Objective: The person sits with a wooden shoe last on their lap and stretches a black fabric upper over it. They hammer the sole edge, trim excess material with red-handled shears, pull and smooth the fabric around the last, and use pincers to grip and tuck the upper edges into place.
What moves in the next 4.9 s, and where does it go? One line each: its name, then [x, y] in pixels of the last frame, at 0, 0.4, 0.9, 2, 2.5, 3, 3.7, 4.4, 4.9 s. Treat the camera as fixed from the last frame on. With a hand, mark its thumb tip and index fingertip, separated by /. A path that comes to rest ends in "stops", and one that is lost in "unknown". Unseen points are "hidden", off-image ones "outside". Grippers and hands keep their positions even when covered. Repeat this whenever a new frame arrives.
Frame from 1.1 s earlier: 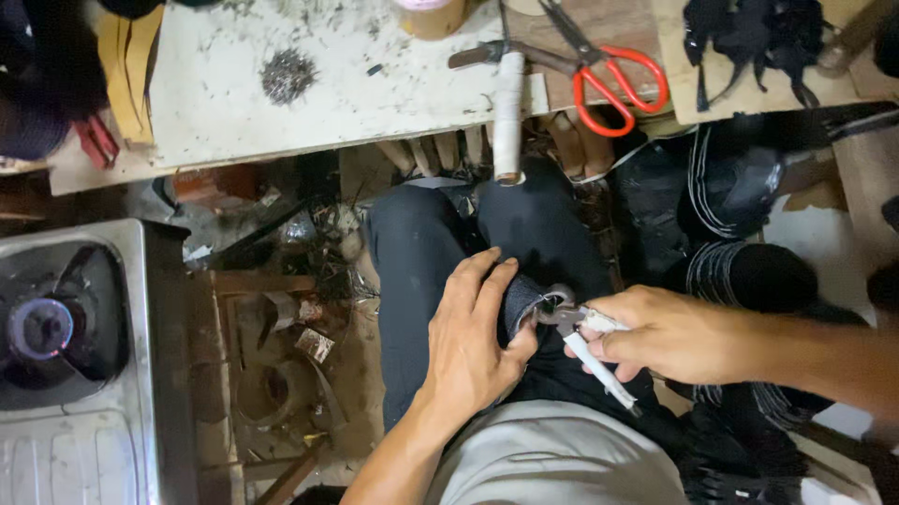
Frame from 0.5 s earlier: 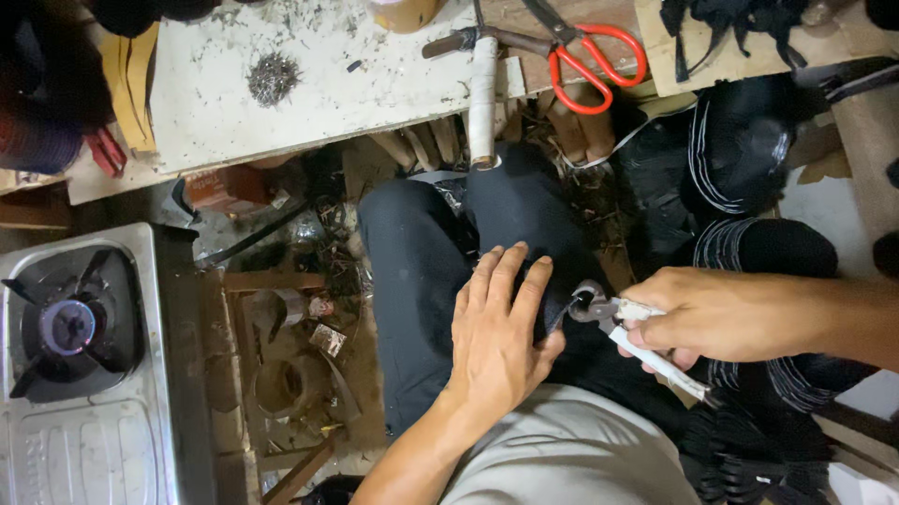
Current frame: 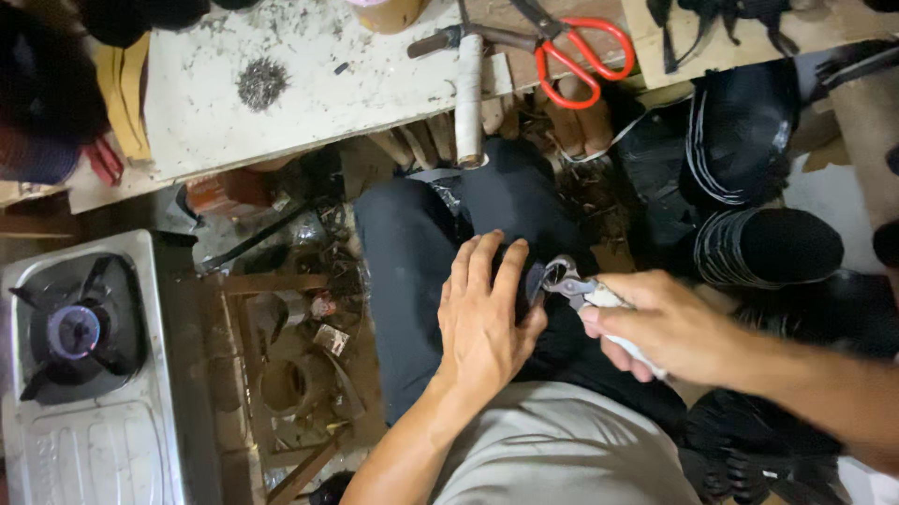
wooden shoe last with black fabric upper: [525, 288] [505, 293] [508, 331] [452, 214] [471, 217] [477, 215] [484, 213] [478, 216] [470, 213]
metal pincers with white-wrapped handles: [596, 302] [565, 314] [585, 367] [475, 265] [488, 270] [516, 265] [521, 251] [556, 254] [509, 233]
left hand: [535, 312]/[521, 242] [520, 319]/[469, 249] [527, 369]/[510, 299] [434, 288]/[424, 250] [441, 290]/[432, 246] [459, 269]/[457, 223] [470, 252]/[463, 205] [473, 237]/[463, 187] [467, 233]/[460, 180]
right hand: [584, 316]/[597, 334] [563, 334]/[555, 324] [573, 376]/[580, 370] [489, 289]/[472, 255] [506, 291]/[497, 251] [518, 287]/[498, 266] [525, 267]/[530, 269] [512, 258]/[515, 242] [502, 241]/[513, 233]

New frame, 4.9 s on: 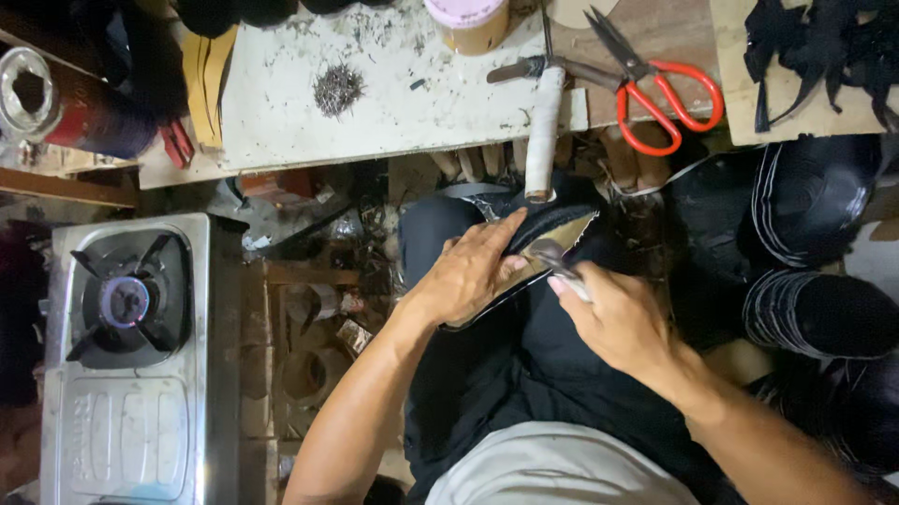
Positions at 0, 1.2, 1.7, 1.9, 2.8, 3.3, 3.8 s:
wooden shoe last with black fabric upper: [525, 247] [483, 271] [504, 251] [501, 253] [509, 251] [510, 249] [486, 264]
metal pincers with white-wrapped handles: [565, 274] [580, 300] [527, 310] [530, 299] [556, 298] [546, 281] [537, 331]
left hand: [520, 267]/[519, 211] [430, 320]/[422, 267] [490, 287]/[484, 252] [484, 293]/[488, 256] [505, 274]/[509, 228] [492, 276]/[502, 218] [443, 286]/[448, 252]
right hand: [557, 281]/[568, 274] [573, 313]/[561, 296] [527, 320]/[517, 307] [532, 319]/[528, 304] [556, 319]/[558, 298] [547, 291]/[562, 291] [532, 333]/[522, 334]

